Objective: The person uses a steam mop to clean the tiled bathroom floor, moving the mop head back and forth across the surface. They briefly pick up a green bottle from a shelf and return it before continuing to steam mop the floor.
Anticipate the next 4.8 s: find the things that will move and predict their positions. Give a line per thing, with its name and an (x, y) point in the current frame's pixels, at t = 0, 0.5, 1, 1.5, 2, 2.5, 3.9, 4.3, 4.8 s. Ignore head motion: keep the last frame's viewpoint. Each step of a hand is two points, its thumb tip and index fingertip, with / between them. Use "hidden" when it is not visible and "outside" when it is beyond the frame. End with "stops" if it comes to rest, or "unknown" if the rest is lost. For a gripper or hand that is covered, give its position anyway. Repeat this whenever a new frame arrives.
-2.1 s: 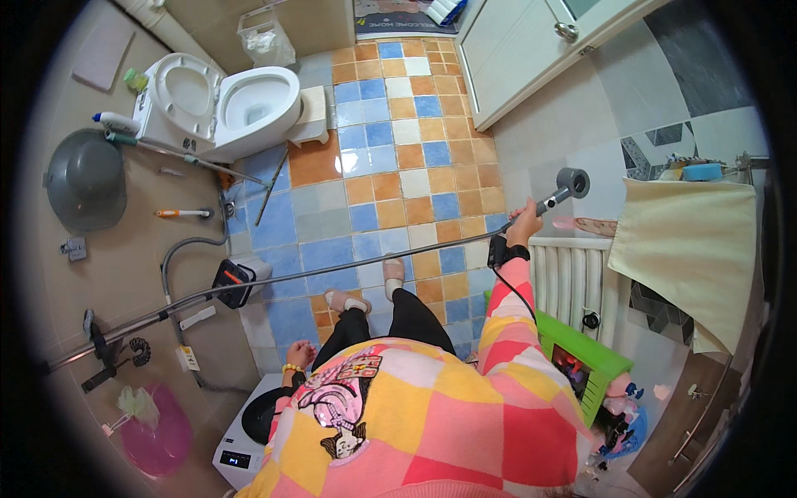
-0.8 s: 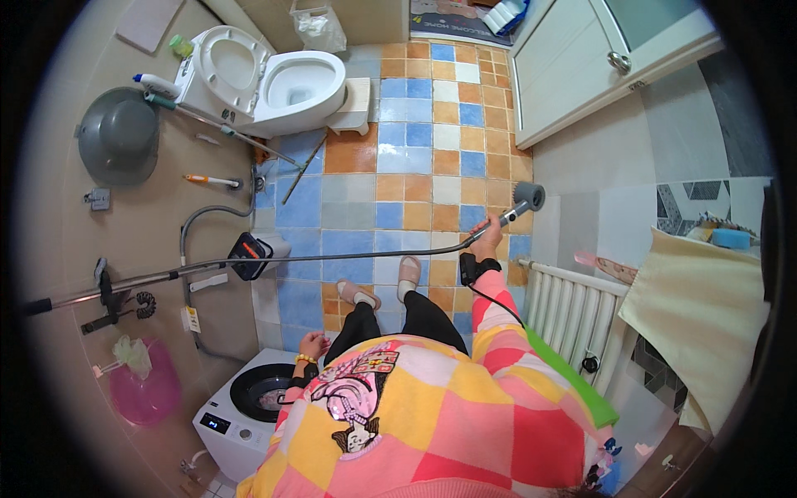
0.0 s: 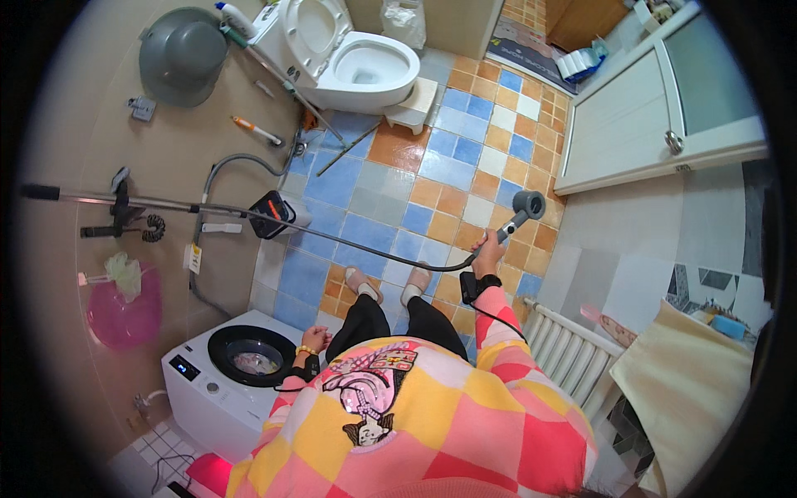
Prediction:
gray handheld shower head: (518, 218) (460, 197) (424, 189) (387, 168) (317, 155) (220, 141) hidden hidden hidden
left hand: (323, 330)/(326, 327) (330, 350)/(332, 347) (332, 344)/(336, 343) (288, 309)/(283, 300) (166, 234)/(149, 217) (165, 222)/(152, 206) (252, 257)/(250, 255) (251, 254)/(248, 252) (266, 276)/(264, 272)
right hand: (487, 228)/(486, 237) (437, 220)/(438, 230) (410, 222)/(413, 231) (386, 209)/(394, 215) (329, 196)/(338, 198) (234, 176)/(248, 175) unknown

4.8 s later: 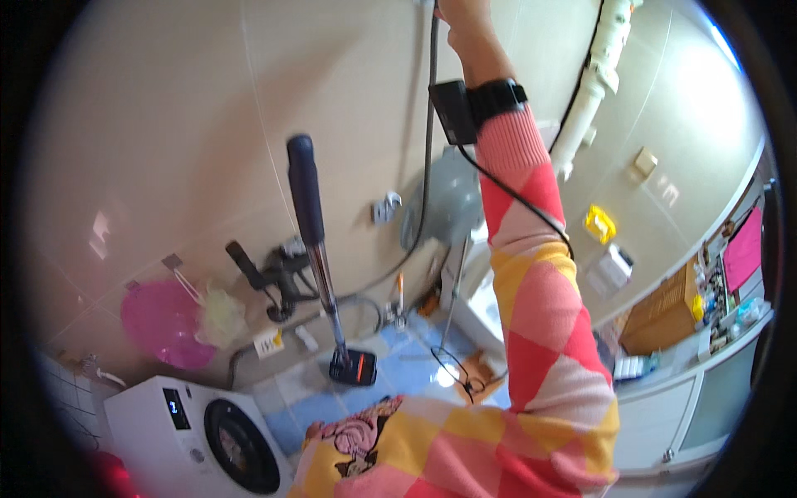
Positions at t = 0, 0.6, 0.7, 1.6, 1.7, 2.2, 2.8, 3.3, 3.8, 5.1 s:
floor squeegee with green handle: (458, 280) (466, 280) (467, 269) (484, 273) (488, 299) (525, 405) (591, 459) (580, 458) (607, 408) (608, 390)
left hand: (327, 419)/(324, 413) (311, 439)/(308, 435) (311, 439)/(307, 435) (335, 417)/(333, 414) (334, 417)/(333, 413) (382, 414)/(386, 410) (545, 446)/(539, 452) (566, 462)/(562, 465) (596, 421)/(591, 425) (605, 408)/(608, 413)
right hand: outside (454, 292)/(453, 293) (460, 281)/(458, 280) (471, 273)/(477, 260) (472, 301)/(477, 287) (503, 413)/(513, 405) (576, 454)/(588, 453) (558, 458)/(551, 458) (579, 413)/(575, 415) (581, 406)/(579, 408)

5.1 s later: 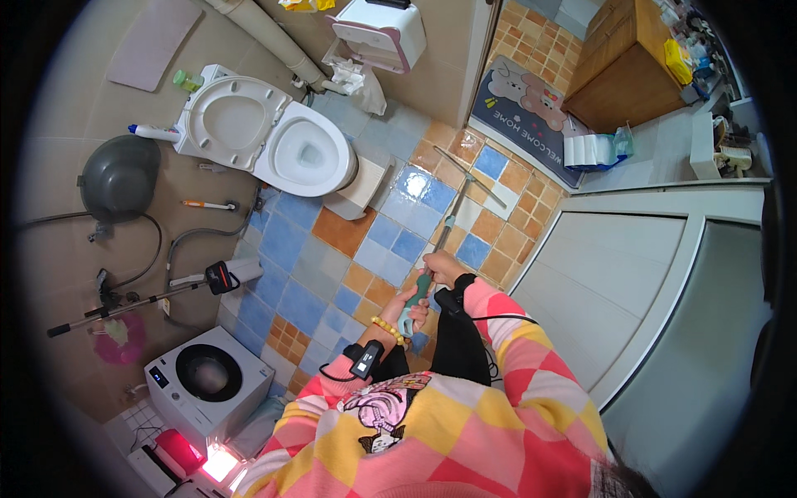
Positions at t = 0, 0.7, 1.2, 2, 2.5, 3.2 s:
floor squeegee with green handle: (442, 239) (352, 328) (337, 353) (426, 375) (316, 348) (339, 391)
left hand: (415, 286)/(426, 295) (320, 384)/(327, 392) (311, 401)/(319, 408) (391, 404)/(386, 411) (274, 385)/(271, 392) (290, 413)/(288, 416)
right hand: (424, 259)/(424, 260) (341, 344)/(344, 344) (322, 362)/(324, 363) (409, 359)/(406, 360) (298, 345)/(298, 344) (315, 379)/(314, 381)

